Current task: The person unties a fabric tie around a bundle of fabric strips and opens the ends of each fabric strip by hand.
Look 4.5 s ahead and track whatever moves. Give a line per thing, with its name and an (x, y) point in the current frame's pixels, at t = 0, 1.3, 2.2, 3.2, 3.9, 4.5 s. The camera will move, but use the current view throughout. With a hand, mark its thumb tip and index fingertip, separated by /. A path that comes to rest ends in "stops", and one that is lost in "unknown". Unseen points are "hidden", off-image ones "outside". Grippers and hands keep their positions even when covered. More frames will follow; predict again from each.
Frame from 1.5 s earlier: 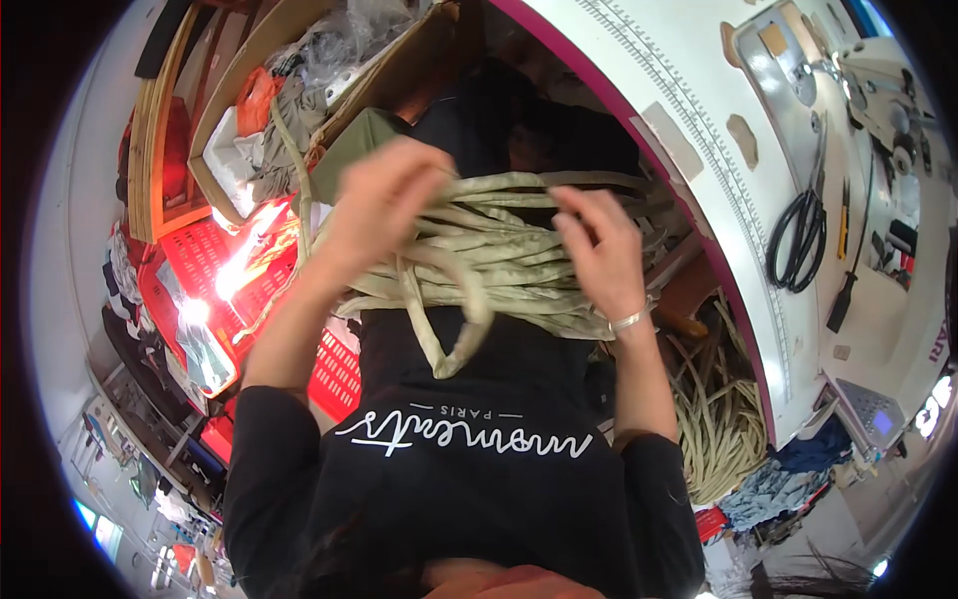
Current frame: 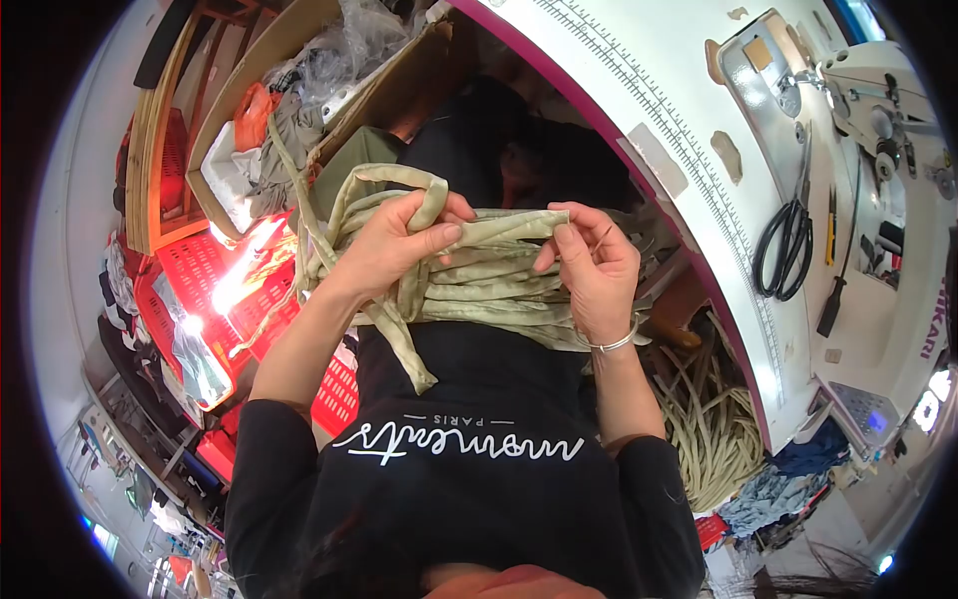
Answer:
pale green fabric strip: (374, 174) (284, 152) stops
pale green fabric strip: (494, 229) (468, 185) (435, 278) (399, 155) stops
pale green fabric strip: hidden hidden hidden (553, 258) (504, 225) (495, 217)
left hand: (460, 227)/(469, 216) (488, 166)/(503, 169) (460, 229)/(467, 209) (494, 218)/(509, 179) (533, 220)/(543, 212) (523, 218)/(528, 214)
right hand: (560, 227)/(552, 207) (470, 295)/(458, 279) (516, 233)/(510, 219) (630, 219)/(635, 205) (522, 257)/(522, 235) (555, 250)/(562, 240)

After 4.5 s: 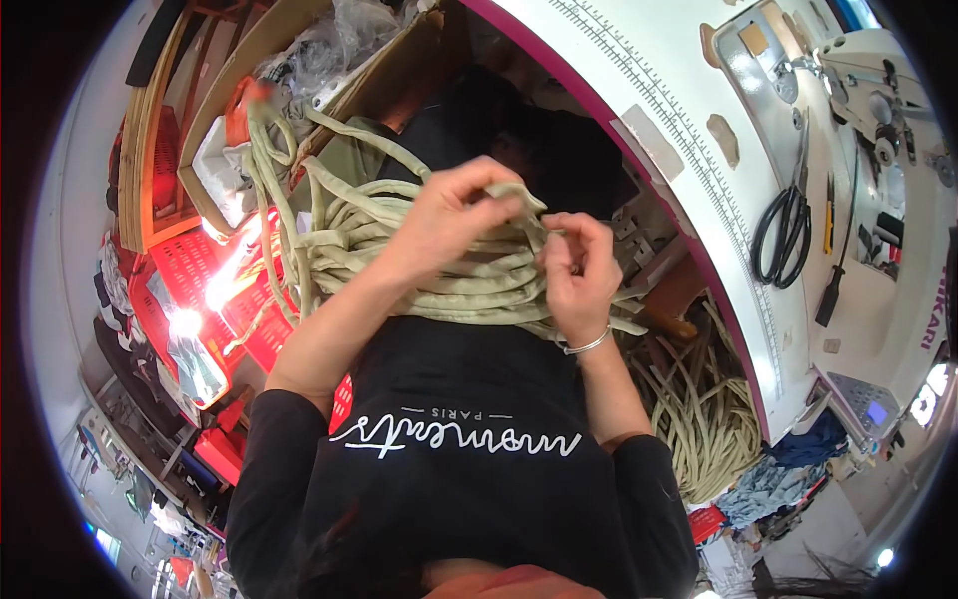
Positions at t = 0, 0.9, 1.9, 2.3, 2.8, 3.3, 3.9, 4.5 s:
pale green fabric strip: (486, 202) (361, 141) stops
pale green fabric strip: hidden (549, 227) (488, 252) (476, 247) (461, 251) (450, 260) (448, 268) (459, 271)
left hand: (515, 204)/(520, 199) (509, 178)/(522, 174) (501, 236)/(519, 264) (493, 225)/(504, 248) (491, 233)/(497, 220) (482, 228)/(490, 213) (481, 226)/(487, 215) (496, 238)/(496, 232)
right hand: (549, 236)/(556, 226) (584, 254)/(580, 230) (538, 234)/(524, 210) (532, 245)/(524, 228) (516, 246)/(515, 228) (524, 248)/(516, 217) (536, 256)/(513, 224) (525, 256)/(516, 229)

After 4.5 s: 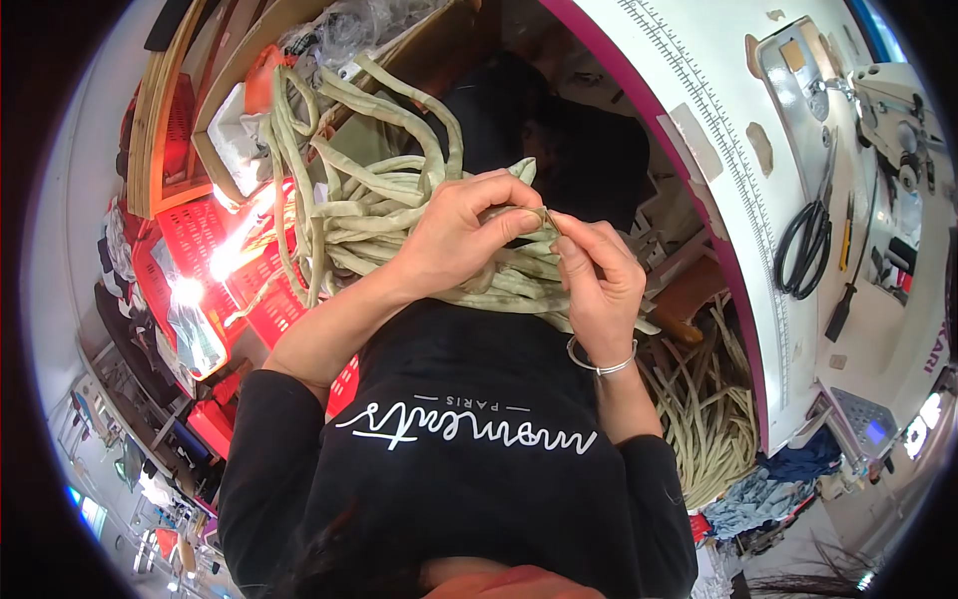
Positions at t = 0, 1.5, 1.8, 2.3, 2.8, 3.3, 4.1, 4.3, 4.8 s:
pale green fabric strip: hidden (499, 193) (499, 211) (488, 246) (482, 245) (466, 253) (448, 130) (448, 130) hidden
thin metal needle: (551, 222) hidden (617, 210) (603, 211) (590, 212) (647, 246) (696, 278) (704, 284) hidden
left hand: (532, 221)/(531, 216) (527, 177)/(539, 192) (530, 200)/(539, 187) (550, 210)/(555, 230) (550, 211)/(551, 199) (533, 187)/(534, 179) (513, 192)/(516, 184) (517, 177)/(518, 172) (532, 172)/(534, 166)
right hand: (559, 242)/(553, 214) (579, 225)/(581, 192) (578, 201)/(577, 181) (570, 226)/(565, 204) (566, 219)/(568, 203) (578, 216)/(572, 190) (662, 247)/(662, 242) (689, 283)/(686, 276) (577, 219)/(565, 206)

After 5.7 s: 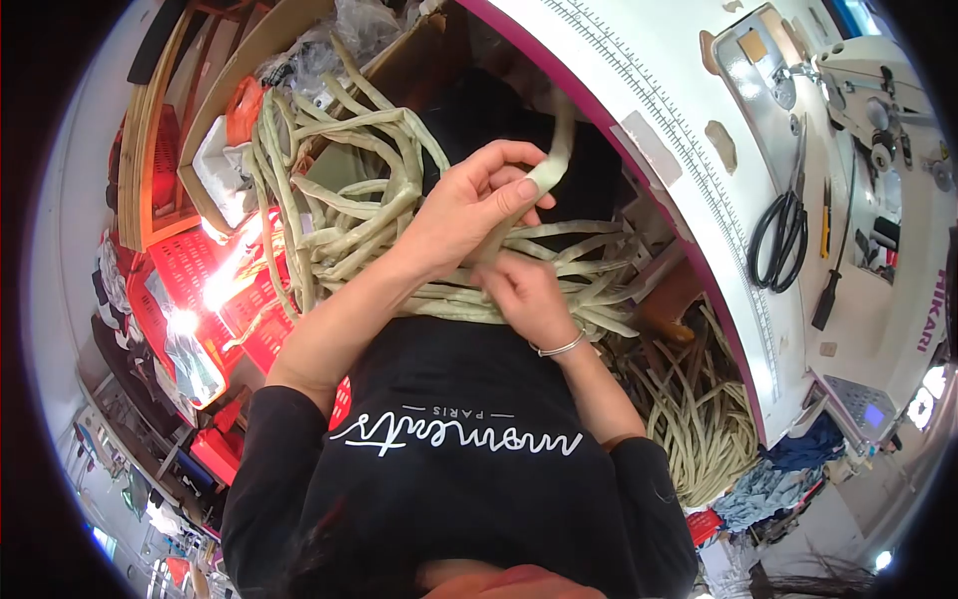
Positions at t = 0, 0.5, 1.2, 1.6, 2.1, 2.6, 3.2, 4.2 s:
pale green fabric strip: (516, 210) (527, 226) (485, 258) (397, 196) hidden hidden hidden hidden
pale green fabric strip: hidden hidden hidden hidden (558, 209) (514, 174) (529, 247) (500, 156)
thin metal needle: hidden (618, 203) hidden hidden hidden hidden (647, 223) hidden
left hand: (535, 181)/(545, 162) (482, 262)/(493, 237) (521, 230)/(530, 218) (238, 71)/(213, 47) (519, 166)/(531, 165) (511, 182)/(526, 191) (475, 275)/(498, 241) (444, 157)/(491, 101)
right hand: (484, 276)/(483, 275) (569, 204)/(560, 194) (494, 251)/(498, 241) (612, 224)/(611, 209) (594, 251)/(601, 230) (547, 233)/(546, 202) (586, 225)/(592, 212) (617, 242)/(618, 214)

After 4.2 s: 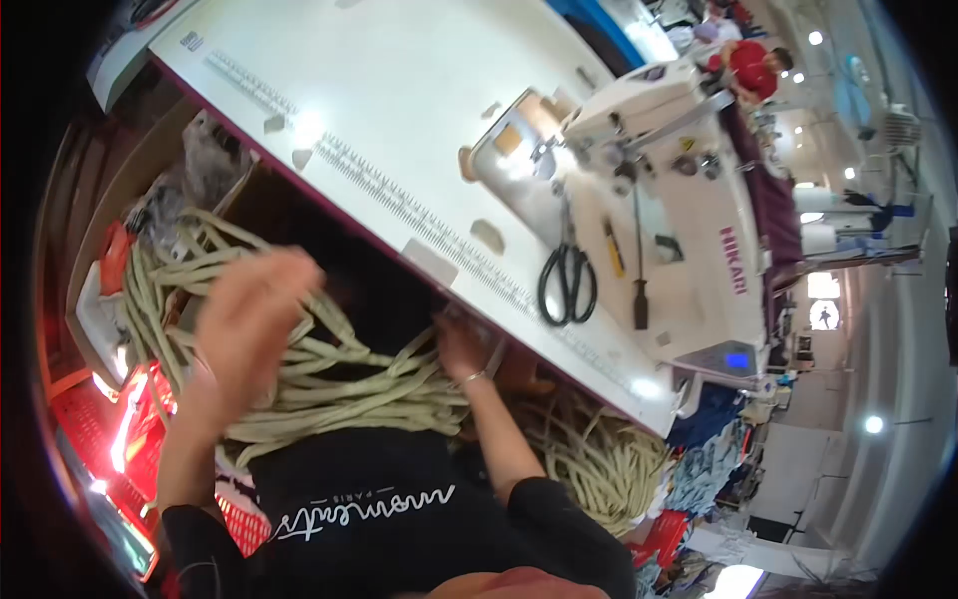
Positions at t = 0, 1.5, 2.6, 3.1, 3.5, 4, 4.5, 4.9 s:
pale green fabric strip: hidden (312, 336) (231, 296) (214, 316) (214, 316) (214, 316) hidden hidden
pale green fabric strip: hidden hidden (346, 385) (334, 342) (289, 384) (305, 380) (309, 368) (310, 360)
left hand: (289, 313)/(309, 274) (336, 314)/(347, 314) (189, 270)/(184, 230) (242, 326)/(238, 303) (306, 335)/(316, 319) (326, 361)/(334, 342) (319, 354)/(317, 340) (327, 351)/(323, 335)
right hand: (443, 333)/(437, 310) (383, 350)/(376, 325) (382, 358)/(378, 352) (320, 397)/(307, 388) (334, 385)/(317, 375) (347, 360)/(331, 347) (339, 352)/(343, 348) (339, 343)/(343, 344)

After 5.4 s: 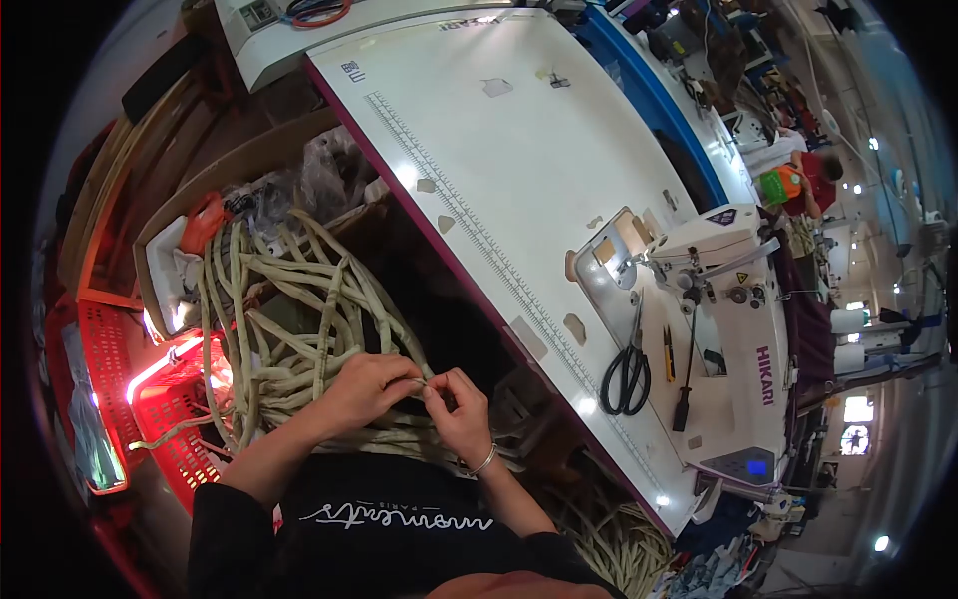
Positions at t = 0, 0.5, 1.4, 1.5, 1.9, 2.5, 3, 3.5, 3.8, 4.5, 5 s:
pale green fabric strip: (397, 392) (391, 370) hidden hidden hidden hidden hidden hidden hidden hidden hidden
left hand: (415, 388)/(416, 378) (399, 376)/(396, 369) stops
right hand: (426, 389)/(430, 387) (456, 371)/(461, 353) (462, 367)/(466, 352) stops

